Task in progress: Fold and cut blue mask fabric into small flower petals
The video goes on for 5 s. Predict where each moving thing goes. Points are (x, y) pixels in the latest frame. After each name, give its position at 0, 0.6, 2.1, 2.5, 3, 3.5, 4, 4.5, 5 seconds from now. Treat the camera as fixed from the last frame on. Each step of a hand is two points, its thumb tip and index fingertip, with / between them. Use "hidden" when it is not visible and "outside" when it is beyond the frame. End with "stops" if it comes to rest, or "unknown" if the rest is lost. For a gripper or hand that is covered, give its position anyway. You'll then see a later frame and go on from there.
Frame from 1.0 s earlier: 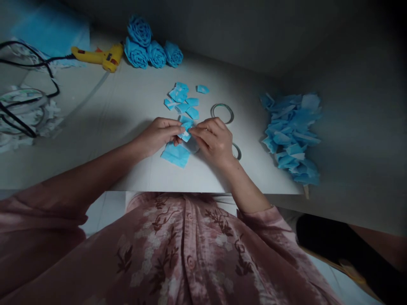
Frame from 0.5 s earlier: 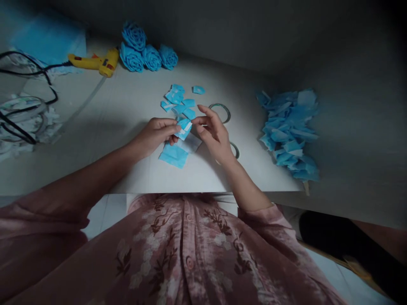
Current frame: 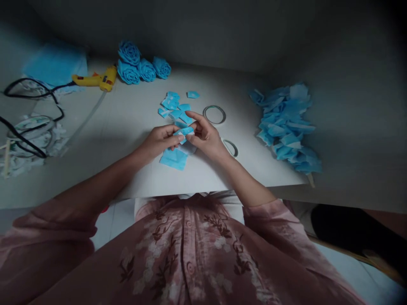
small folded blue fabric petal: (184, 134) (182, 132) (182, 130) (182, 127) (186, 131) (186, 128) (179, 118) (179, 129) (177, 129)
left hand: (186, 140)/(180, 140) (183, 137)/(178, 137) (182, 136)/(175, 138) (182, 133)/(174, 137) (184, 135)/(179, 136) (178, 126)/(177, 129) (173, 122)/(171, 125) (175, 120)/(176, 127) (171, 120)/(171, 125)
right hand: (184, 136)/(182, 113) (186, 133)/(184, 111) (182, 127)/(174, 113) (188, 121)/(182, 109) (186, 122)/(182, 111) (189, 120)/(184, 107) (187, 120)/(183, 115) (177, 134)/(190, 137) (178, 134)/(186, 135)

